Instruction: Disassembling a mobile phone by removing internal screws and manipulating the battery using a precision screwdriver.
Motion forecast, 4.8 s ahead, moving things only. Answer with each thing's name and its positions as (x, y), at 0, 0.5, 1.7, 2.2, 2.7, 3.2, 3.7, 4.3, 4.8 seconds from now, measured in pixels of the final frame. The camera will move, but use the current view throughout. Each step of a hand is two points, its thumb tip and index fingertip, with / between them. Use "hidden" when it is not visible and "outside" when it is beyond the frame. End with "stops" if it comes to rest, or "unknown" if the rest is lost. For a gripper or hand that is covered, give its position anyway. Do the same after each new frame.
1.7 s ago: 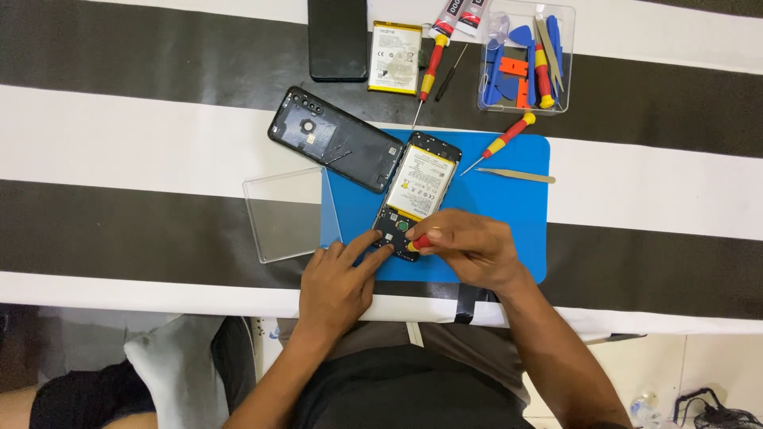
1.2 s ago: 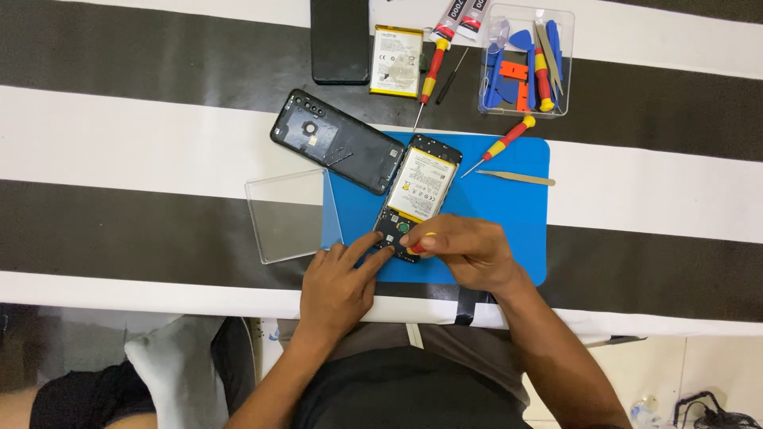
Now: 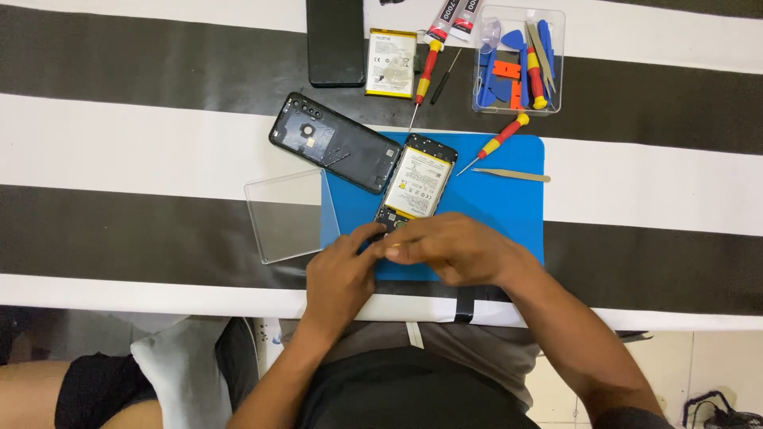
red and yellow precision screwdriver: (396, 248) (399, 239) (402, 231) (408, 233) (404, 240) (409, 242) (405, 254) (417, 241) (404, 259)
right hand: (405, 256)/(392, 261) (402, 271)/(391, 247) (405, 234)/(393, 243) (410, 242)/(402, 249) (406, 244)/(394, 256) (405, 254)/(401, 258) (403, 259)/(396, 270) (414, 249)/(422, 240) (407, 265)/(396, 269)

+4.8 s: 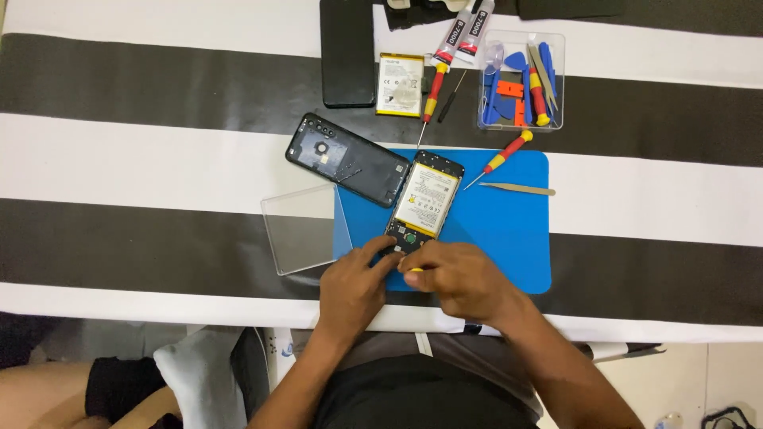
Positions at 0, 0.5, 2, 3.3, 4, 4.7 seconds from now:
red and yellow precision screwdriver: (415, 271) (380, 233) (337, 216) (501, 235) (504, 240) (505, 245)
left hand: (382, 262)/(399, 260) (304, 270)/(234, 219) (294, 270)/(262, 226) (413, 222)/(417, 218) (421, 231)/(426, 228) (414, 226)/(425, 220)
right hand: (418, 276)/(407, 280) (390, 235)/(406, 216) (341, 216)/(359, 190) (510, 245)/(569, 235) (518, 253)/(578, 238) (511, 256)/(569, 242)

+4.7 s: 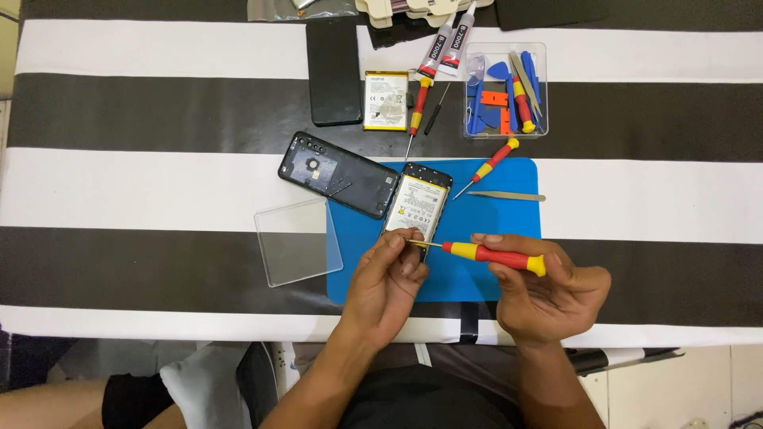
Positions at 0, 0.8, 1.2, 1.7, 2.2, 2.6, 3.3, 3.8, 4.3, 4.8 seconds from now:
red and yellow precision screwdriver: (484, 254) (482, 257) (480, 259) (525, 204) (472, 164) (455, 172) (436, 178) (432, 180) (432, 181) (428, 185)
opened phone with exposed battery: (414, 222) (414, 222) (414, 222) (414, 221) (410, 249) (406, 259) stops
left hand: (400, 237)/(410, 231) (400, 238)/(411, 230) (407, 239)/(417, 228) (419, 260)/(406, 223) (411, 298)/(406, 257) (408, 284)/(393, 247) (408, 269)/(404, 239) stops
right hand: (491, 265)/(545, 248) (489, 269)/(547, 257) (491, 271)/(537, 257) (539, 210)/(591, 204) (482, 168)/(508, 143) (456, 178)/(470, 144) (437, 186)/(447, 157) (433, 191)/(441, 162) (434, 191)/(440, 163) (431, 194)/(437, 167)

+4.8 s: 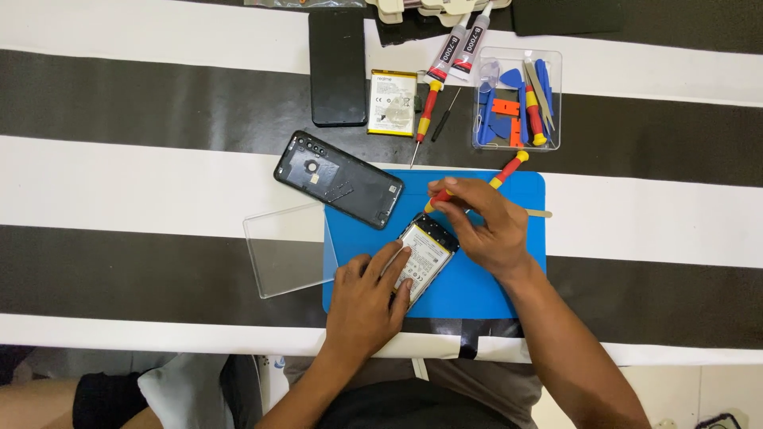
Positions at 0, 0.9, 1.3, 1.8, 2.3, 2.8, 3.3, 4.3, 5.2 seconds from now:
red and yellow precision screwdriver: (438, 200) (427, 212) (424, 215) (427, 210) (425, 208) (427, 212) (429, 210) (422, 208) (430, 202)
left hand: (409, 284)/(407, 250) (409, 282)/(407, 250) (409, 282)/(407, 250) (408, 283)/(406, 250) (408, 284)/(406, 250) (410, 284)/(408, 250) (407, 282)/(408, 251) (407, 282)/(409, 251) (440, 209)/(425, 203)
right hand: (439, 208)/(449, 182) (438, 215)/(434, 206) (433, 220)/(420, 215) (422, 213)/(432, 199) (429, 208)/(426, 198) (432, 216)/(425, 204) (426, 206)/(435, 208) (412, 219)/(421, 211) (429, 204)/(432, 198)

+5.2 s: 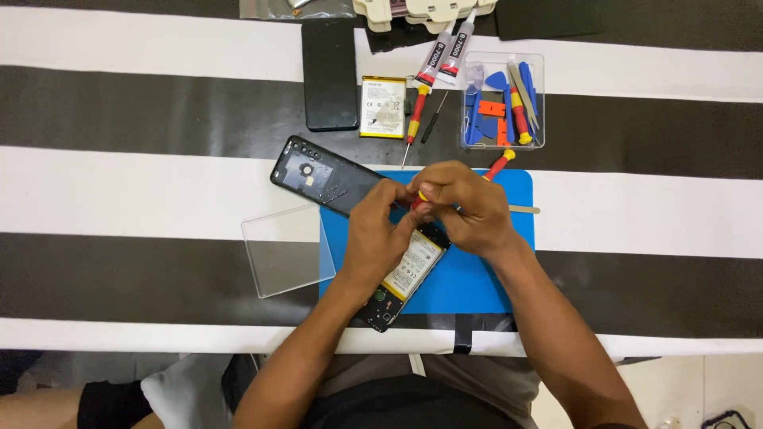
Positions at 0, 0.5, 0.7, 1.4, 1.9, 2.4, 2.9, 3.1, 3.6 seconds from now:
left hand: (430, 207)/(415, 202) (427, 214)/(417, 210) (423, 210)/(418, 209) (414, 203)/(408, 216) (424, 213)/(412, 206) (415, 206)/(411, 212) (413, 209)/(413, 221) (428, 217)/(418, 210) (403, 204)/(410, 207)
right hand: (418, 202)/(420, 196) (413, 206)/(425, 214) (413, 199)/(415, 206) (422, 197)/(422, 209) (413, 208)/(415, 210) (414, 205)/(416, 212) (415, 202)/(416, 212) (413, 204)/(418, 212) (406, 204)/(408, 203)

